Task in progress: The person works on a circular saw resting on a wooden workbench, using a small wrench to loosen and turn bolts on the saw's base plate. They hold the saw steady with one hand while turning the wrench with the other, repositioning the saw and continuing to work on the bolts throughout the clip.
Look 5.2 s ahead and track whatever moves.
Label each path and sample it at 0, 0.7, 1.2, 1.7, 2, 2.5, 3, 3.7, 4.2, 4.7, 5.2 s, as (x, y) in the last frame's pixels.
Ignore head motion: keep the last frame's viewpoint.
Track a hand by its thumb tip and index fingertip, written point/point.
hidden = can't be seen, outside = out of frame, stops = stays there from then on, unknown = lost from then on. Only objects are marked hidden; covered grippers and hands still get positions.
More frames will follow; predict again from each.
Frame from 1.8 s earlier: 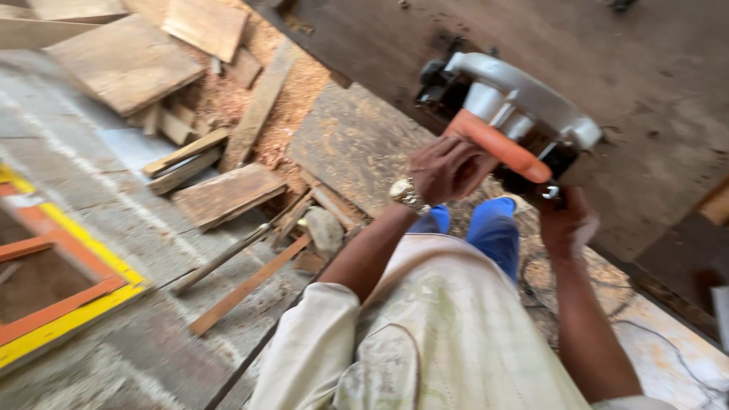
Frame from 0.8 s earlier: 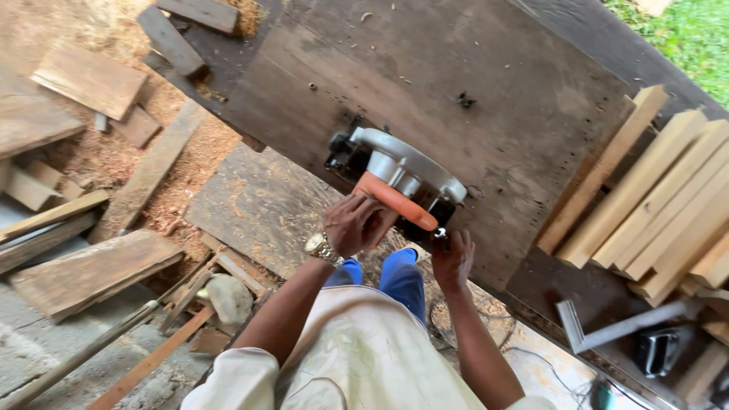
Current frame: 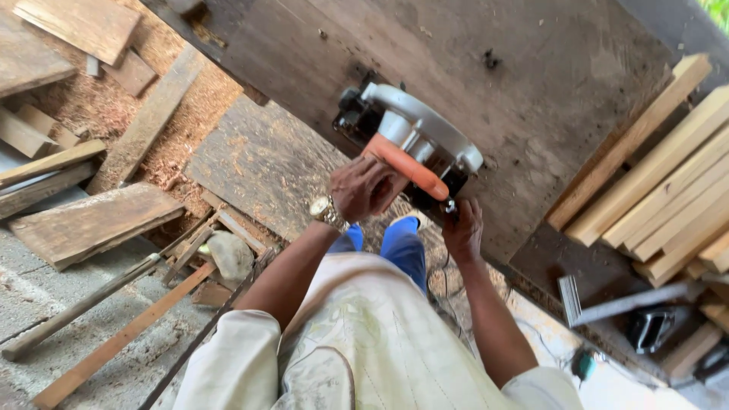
orange and silver circular saw: (408, 149) (404, 146) (403, 146) (404, 148) (404, 149) (405, 146) (409, 148) (402, 150) (397, 151) (391, 144) (385, 143)
small metal wrench: (452, 210) (425, 234) (417, 217) (413, 220) (419, 218) (450, 218) (461, 207) (518, 229) (511, 215) (485, 150) (482, 146)
left hand: (386, 185)/(390, 172) (383, 179)/(385, 170) (383, 179)/(383, 169) (382, 180)/(384, 171) (382, 181)/(384, 171) (384, 179)/(386, 169) (390, 184)/(392, 173) (449, 212)/(442, 210) (441, 209)/(434, 207) (441, 201)/(434, 197) (440, 200)/(434, 195)
right hand: (444, 205)/(453, 205) (432, 232)/(432, 225) (424, 217)/(426, 214) (424, 219)/(427, 217) (427, 219)/(430, 216) (455, 224)/(454, 214) (463, 216)/(463, 212) (518, 230)/(520, 225) (511, 214)/(511, 208) (476, 157)/(481, 146) (478, 151)/(480, 141)

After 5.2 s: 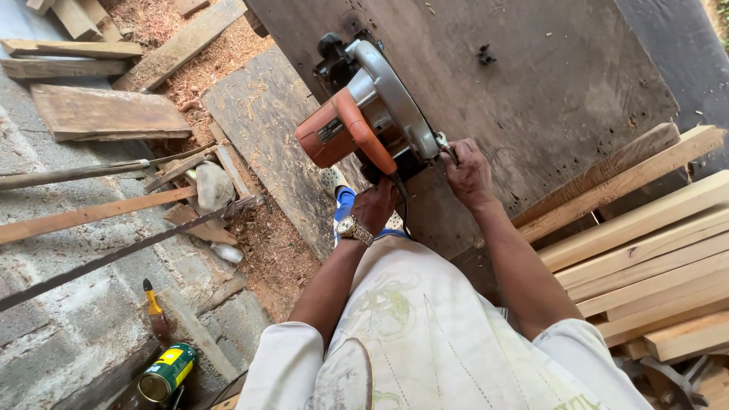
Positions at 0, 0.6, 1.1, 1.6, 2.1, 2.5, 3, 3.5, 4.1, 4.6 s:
small metal wrench: (450, 153) (443, 184) (442, 183) (450, 174) (461, 152) (450, 142) (452, 169) (451, 180) (452, 145) (458, 155)
right hand: (445, 155)/(450, 148) (444, 173)/(438, 175) (445, 167)/(442, 170) (449, 169)/(444, 166) (472, 150)/(460, 150) (457, 132)/(454, 140) (456, 172)/(454, 170) (451, 171)/(450, 172) (465, 137)/(456, 143) (463, 155)/(462, 151)

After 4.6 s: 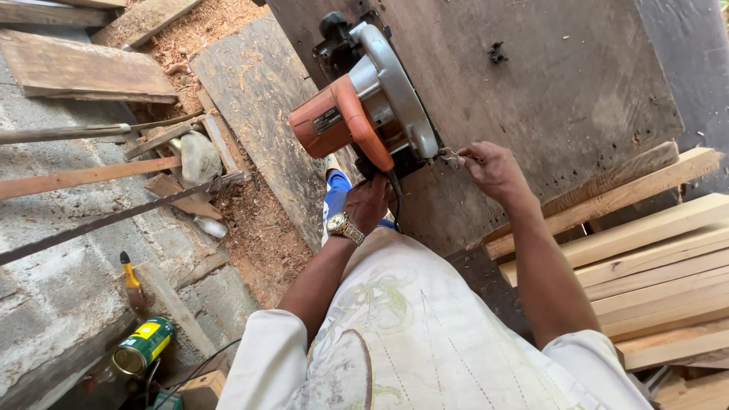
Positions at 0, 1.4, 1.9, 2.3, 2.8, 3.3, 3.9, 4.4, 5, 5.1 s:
small metal wrench: (458, 157) (462, 158) (457, 159) (450, 144) (454, 154) (455, 160) (457, 156) (456, 160) (468, 165) (460, 174)
left hand: (389, 188)/(385, 182) (390, 190)/(385, 179) (388, 192)/(385, 178) (389, 190)/(383, 179) (390, 193)/(386, 182) (393, 199)/(389, 194) (437, 220)/(435, 218) (441, 206)/(445, 201) (447, 183)/(454, 171) (440, 188)/(442, 160)
right hand: (462, 158)/(462, 153) (464, 158)/(465, 155) (456, 163)/(463, 162) (455, 138)/(453, 138) (444, 159)/(450, 154) (450, 160)/(452, 154) (447, 161)/(449, 148) (451, 162)/(452, 151) (450, 170)/(449, 163) (443, 176)/(444, 162)

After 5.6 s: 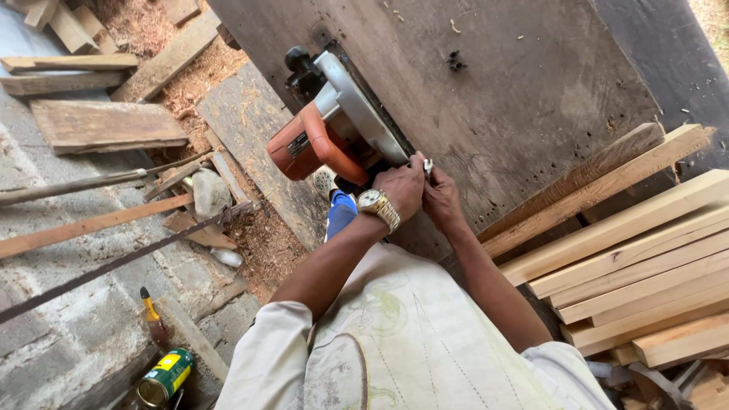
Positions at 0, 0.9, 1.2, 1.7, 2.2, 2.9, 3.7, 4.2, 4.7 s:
orange and silver circular saw: (335, 124) (340, 116) (340, 116) (339, 118) (342, 117) (353, 118) stops
small metal wrench: (428, 171) (430, 166) (440, 148) (429, 154) (430, 149) (437, 148) (435, 151) (436, 145) (433, 146)
left hand: (414, 181)/(413, 165) (406, 86)/(399, 81) (404, 78)/(395, 84) (402, 79)/(394, 84) (400, 75)/(392, 83) (408, 75)/(395, 87) stops
right hand: (417, 175)/(415, 161) (420, 169)/(423, 157) (423, 160)/(429, 143) stops

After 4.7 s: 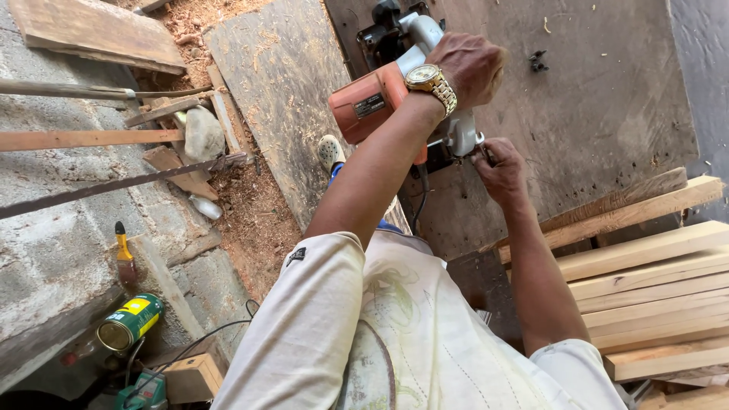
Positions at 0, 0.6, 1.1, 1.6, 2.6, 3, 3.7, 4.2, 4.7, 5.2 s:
orange and silver circular saw: (402, 92) (401, 92) (402, 92) (402, 93) (415, 92) (428, 114) (419, 123) (419, 119) stops
small metal wrench: (484, 149) (485, 151) (487, 146) (487, 150) (455, 200) (422, 209) (411, 211) (411, 205) (406, 205) (404, 202)
left hand: (494, 69)/(479, 75) (494, 65)/(480, 72) (494, 65)/(480, 73) (496, 66)/(483, 70) (506, 75)/(493, 80) (511, 107)/(494, 109) (500, 138)/(482, 136) (496, 135)/(478, 136) stops
right hand: (472, 157)/(479, 143) (475, 154)/(479, 147) (472, 156)/(480, 148) (473, 155)/(479, 147) (443, 203)/(448, 198) (418, 208)/(425, 202) (414, 205)/(419, 205) (411, 200)/(415, 202) stops

